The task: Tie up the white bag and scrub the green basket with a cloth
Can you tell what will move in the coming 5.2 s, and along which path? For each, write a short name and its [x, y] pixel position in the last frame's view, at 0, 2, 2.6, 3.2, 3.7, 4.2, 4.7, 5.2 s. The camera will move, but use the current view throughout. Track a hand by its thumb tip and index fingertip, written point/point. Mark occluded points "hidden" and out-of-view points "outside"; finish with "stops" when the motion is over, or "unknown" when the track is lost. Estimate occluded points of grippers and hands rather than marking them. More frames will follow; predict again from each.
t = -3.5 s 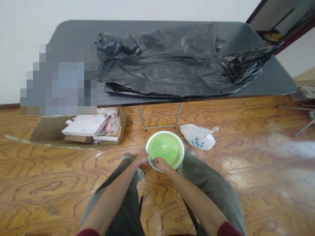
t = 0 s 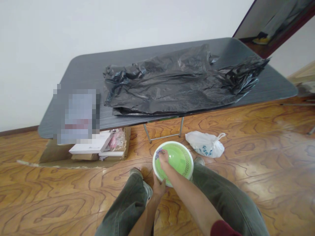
small blue-purple cloth: [158, 154] [182, 146] [190, 165] [189, 156] [178, 143] [174, 142] [187, 152] [186, 172]
left hand: [168, 175]/[154, 170] [168, 176]/[164, 177] stops
right hand: [158, 150]/[160, 149] [186, 150]/[181, 149] [192, 166]/[190, 164] [193, 157]/[189, 155] [181, 145]/[176, 143] [177, 143]/[172, 142] [190, 153]/[187, 151] [185, 177]/[184, 178]

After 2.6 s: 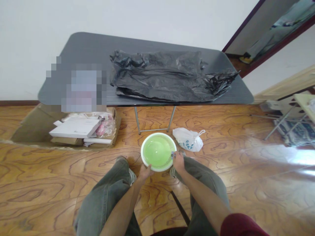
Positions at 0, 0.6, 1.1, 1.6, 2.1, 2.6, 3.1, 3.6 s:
small blue-purple cloth: [173, 155] [173, 147] [166, 135] [162, 134] [172, 144] [169, 161] [159, 167] [155, 168]
right hand: [175, 156]/[173, 155] [177, 148]/[174, 147] [168, 137]/[164, 136] [165, 135]/[160, 134] [175, 145]/[172, 143] [168, 165]/[166, 165] [161, 169]/[159, 169] [158, 168]/[156, 169]

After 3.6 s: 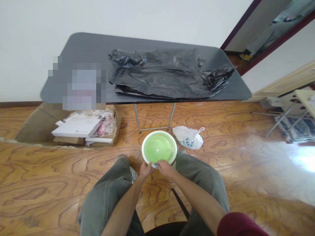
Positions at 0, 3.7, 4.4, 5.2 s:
left hand: [153, 160]/[150, 162] [149, 156]/[146, 158] [147, 155]/[146, 158] [145, 157]/[145, 158]

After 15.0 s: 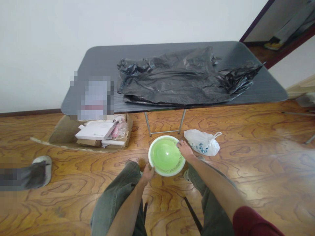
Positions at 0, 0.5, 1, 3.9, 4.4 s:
small blue-purple cloth: [178, 144] [177, 141] [163, 138] [154, 150] [155, 162]
left hand: [157, 164]/[152, 162] [160, 164]/[151, 159] stops
right hand: [180, 147]/[177, 146] [179, 144]/[175, 142] [165, 140]/[161, 139] [154, 150]/[154, 148] [155, 164]/[154, 162]

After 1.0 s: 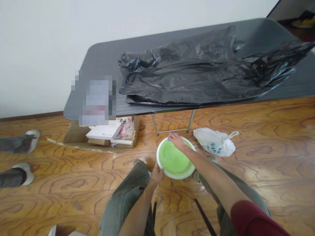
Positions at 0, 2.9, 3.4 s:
small blue-purple cloth: [170, 138] [162, 150] [163, 163]
right hand: [173, 140]/[169, 139] [161, 150]/[161, 148] [163, 165]/[162, 163]

